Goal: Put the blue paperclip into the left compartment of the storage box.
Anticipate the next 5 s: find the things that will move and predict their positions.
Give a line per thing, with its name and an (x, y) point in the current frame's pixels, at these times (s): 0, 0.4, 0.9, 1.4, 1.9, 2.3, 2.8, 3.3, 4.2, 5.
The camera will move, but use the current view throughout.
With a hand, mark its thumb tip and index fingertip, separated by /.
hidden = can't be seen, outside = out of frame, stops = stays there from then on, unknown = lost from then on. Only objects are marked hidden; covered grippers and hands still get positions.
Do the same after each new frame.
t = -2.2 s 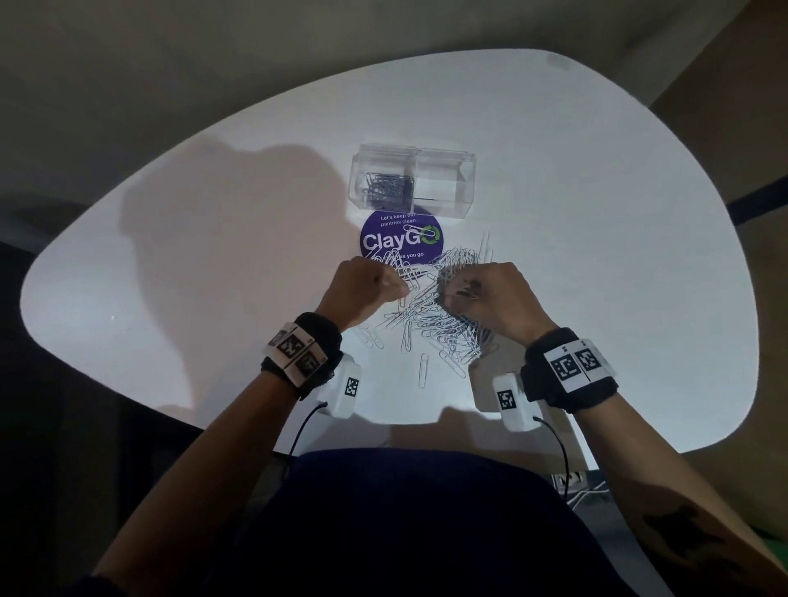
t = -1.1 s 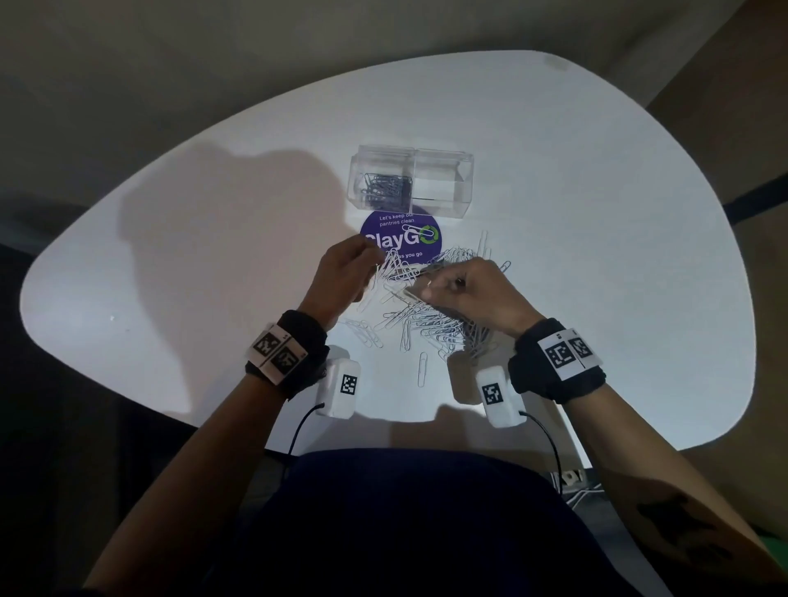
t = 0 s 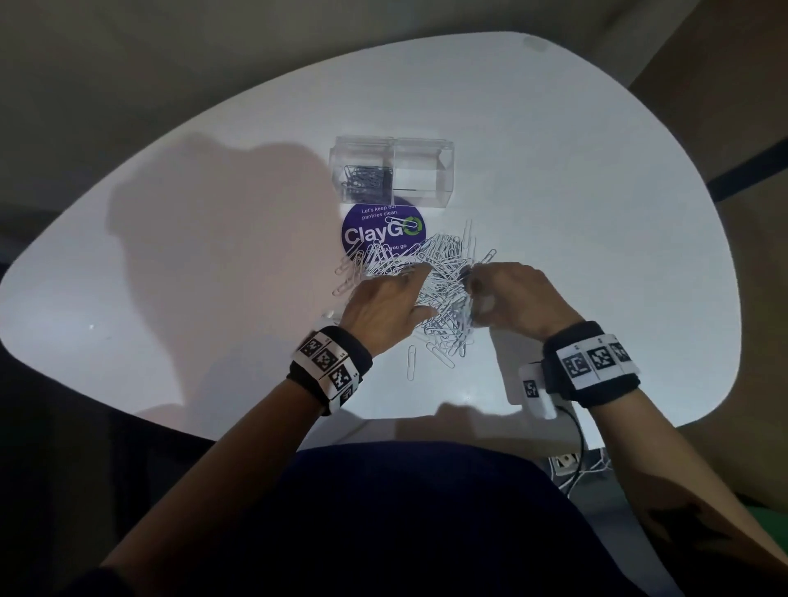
bunch of blue paperclips: (469, 283) (478, 274) (459, 299) (483, 313) (484, 300) (465, 280) (462, 268) (452, 283) (481, 273) (465, 277)
bunch of blue paperclips: hidden hidden hidden hidden (381, 279) (372, 299) (371, 294) hidden hidden (381, 283)
left hand: (432, 310)/(421, 277) (392, 276)/(380, 278) (385, 277)/(395, 279) (424, 290)/(421, 290) (402, 287)/(393, 291) (390, 290)/(387, 292) (391, 265)/(378, 289) (412, 304)/(409, 303) (423, 283)/(414, 279) (381, 277)/(393, 273)
right hand: (474, 326)/(475, 301) (464, 288)/(461, 290) (452, 314)/(450, 311) (462, 338)/(467, 329) (457, 317)/(466, 317) (453, 291)/(453, 280) (430, 268)/(440, 288) (448, 288)/(443, 291) (468, 276)/(459, 272) (471, 255)/(454, 275)

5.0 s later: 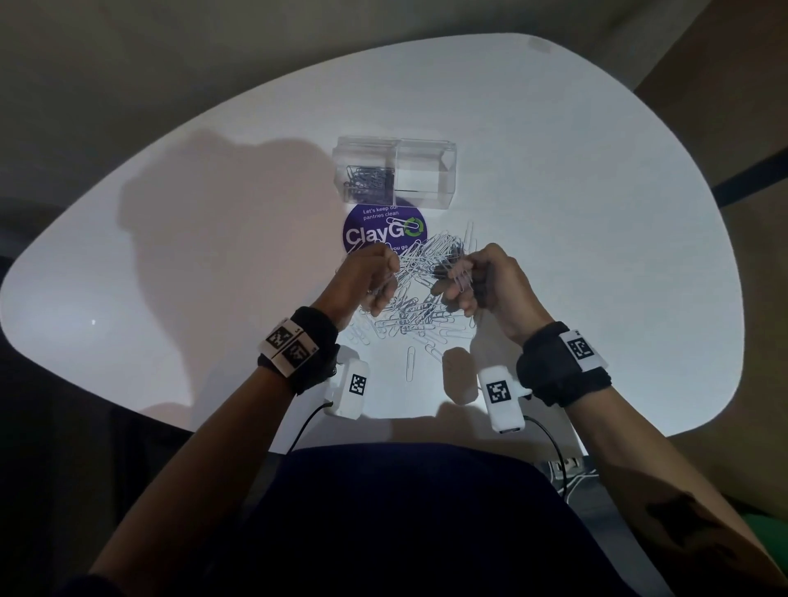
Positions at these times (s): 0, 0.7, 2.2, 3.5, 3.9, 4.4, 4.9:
bunch of blue paperclips: (465, 279) hidden (481, 275) (464, 286) (475, 278) (478, 275) (460, 290)
bunch of blue paperclips: (380, 284) hidden hidden hidden hidden hidden (378, 301)
left hand: (381, 278)/(393, 275) (409, 302)/(416, 291) (404, 291)/(400, 300) (408, 275)/(382, 299) (436, 295)/(412, 307) (412, 290)/(407, 300) (400, 272)/(389, 299)
right hand: (471, 258)/(454, 277) (441, 315)/(423, 297) (455, 281)/(452, 284) (436, 297)/(437, 293) (449, 288)/(450, 294) (446, 281)/(451, 285) (426, 295)/(432, 297)

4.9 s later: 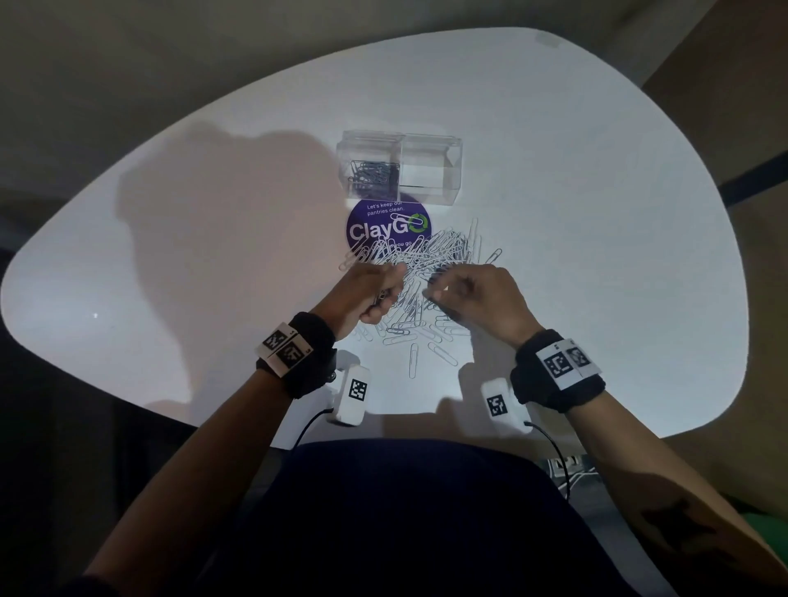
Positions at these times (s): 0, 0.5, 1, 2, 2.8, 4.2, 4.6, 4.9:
bunch of blue paperclips: (464, 287) (452, 283) (462, 276) (474, 271) (432, 295) hidden (454, 223) (416, 168)
bunch of blue paperclips: (382, 297) hidden hidden (379, 299) (370, 295) (353, 295) (355, 195) (382, 157)
left hand: (404, 268)/(393, 295) (403, 269)/(409, 294) (383, 302)/(404, 311) (403, 304)/(395, 311) (379, 304)/(380, 305) (373, 279)/(372, 291) (360, 186)/(359, 194) (370, 153)/(380, 150)
right hand: (430, 292)/(436, 294) (450, 293)/(444, 296) (457, 270)/(453, 270) (465, 245)/(468, 271) (417, 311)/(408, 296) (414, 301)/(413, 293) (433, 228)/(437, 233) (419, 177)/(406, 182)

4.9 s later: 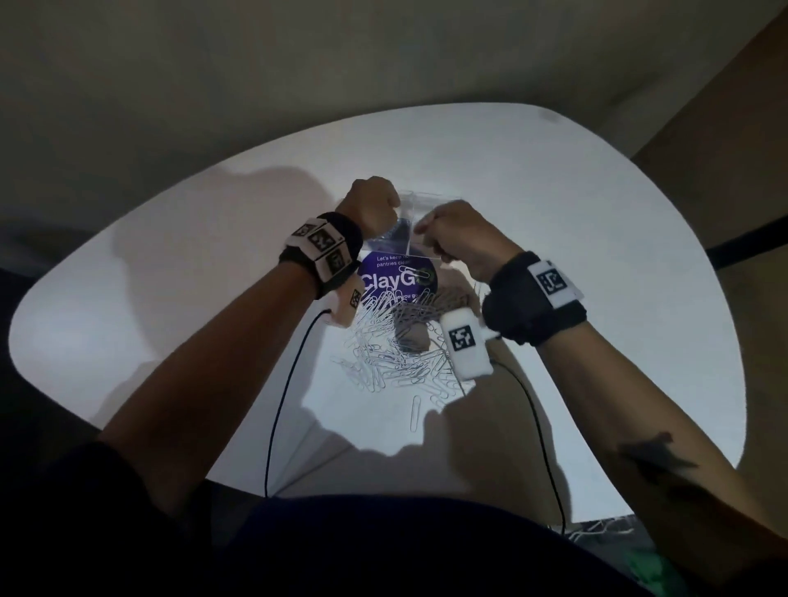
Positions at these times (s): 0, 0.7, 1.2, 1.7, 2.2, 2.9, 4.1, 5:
bunch of blue paperclips: (426, 229) (407, 213) (384, 234) (384, 234) hidden hidden hidden hidden
small bunch of blue paperclips: hidden hidden hidden (451, 334) (456, 335) hidden (399, 343) hidden
left hand: (384, 212)/(393, 209) (367, 294)/(378, 293) (391, 349)/(390, 351) (364, 336)/(363, 337) (390, 365)/(388, 359) (363, 347)/(366, 339) (365, 345)/(360, 344) (349, 340)/(352, 325)
right hand: (429, 239)/(417, 243) (411, 222)/(396, 214) (421, 363)/(424, 355) (437, 355)/(440, 348) (430, 349)/(431, 341) (387, 362)/(380, 351) (397, 354)/(395, 354) (388, 352)/(389, 352)

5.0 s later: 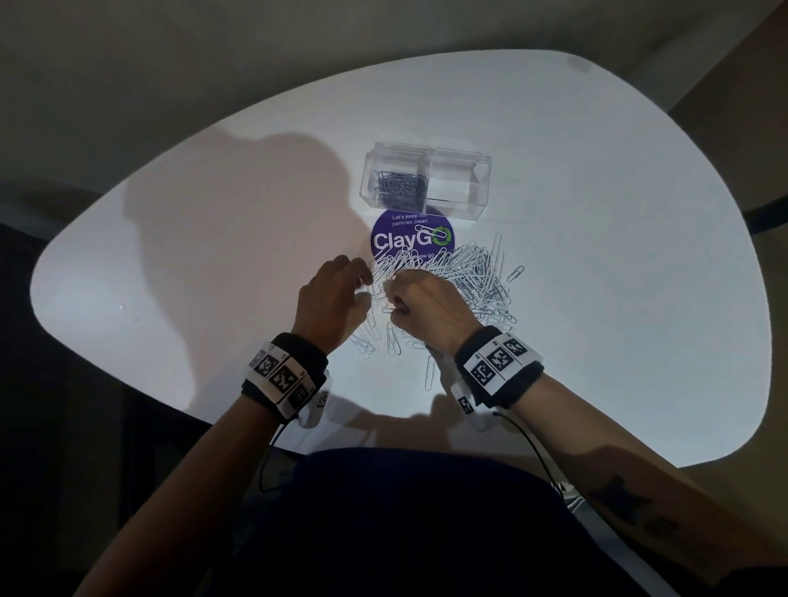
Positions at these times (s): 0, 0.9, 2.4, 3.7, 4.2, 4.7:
small bunch of blue paperclips: hidden (466, 284) (451, 289) (436, 298) (456, 296) (467, 283)
left hand: (364, 299)/(367, 284) (417, 323)/(414, 316) (406, 297)/(410, 301) (397, 295)/(409, 292) (401, 294)/(416, 293) (426, 309)/(405, 311)
right hand: (403, 312)/(404, 311) (435, 298)/(456, 297) (441, 298)/(440, 300) (433, 306)/(435, 310) (448, 280)/(458, 297) (444, 294)/(459, 294)

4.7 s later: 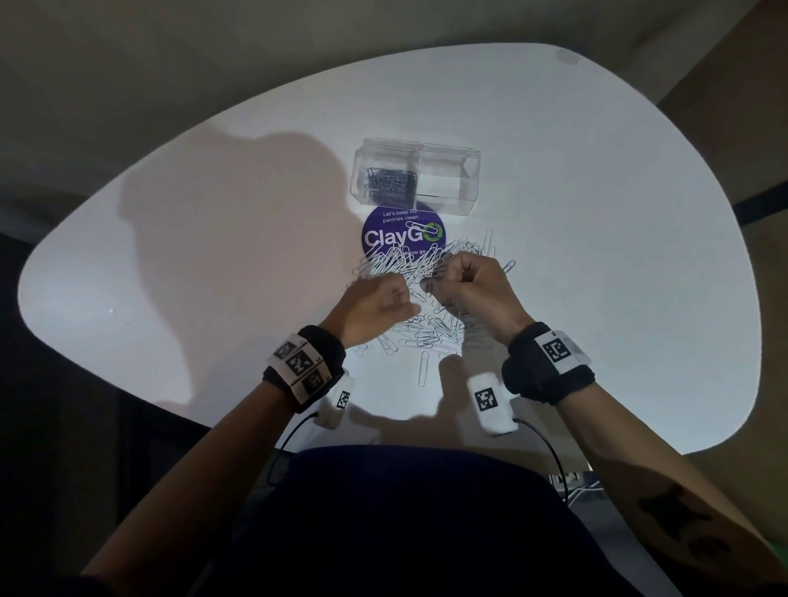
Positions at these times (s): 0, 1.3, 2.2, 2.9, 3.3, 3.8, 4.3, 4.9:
small bunch of blue paperclips: (458, 278) (467, 278) (462, 292) (447, 324) (446, 318) (435, 324) (463, 292) (481, 269)
small bunch of blue paperclips: hidden hidden (387, 315) hidden hidden hidden hidden (386, 296)
left hand: (418, 306)/(397, 308) (410, 308)/(404, 307) (394, 310)/(390, 306) (417, 326)/(414, 317) (396, 303)/(393, 302) (390, 299)/(386, 287) (405, 313)/(399, 310) (399, 283)/(400, 291)
right hand: (436, 290)/(451, 290) (437, 283)/(459, 302) (449, 279)/(446, 289) (434, 340)/(428, 332) (442, 328)/(433, 323) (433, 335)/(438, 328) (436, 303)/(457, 313) (458, 275)/(466, 284)

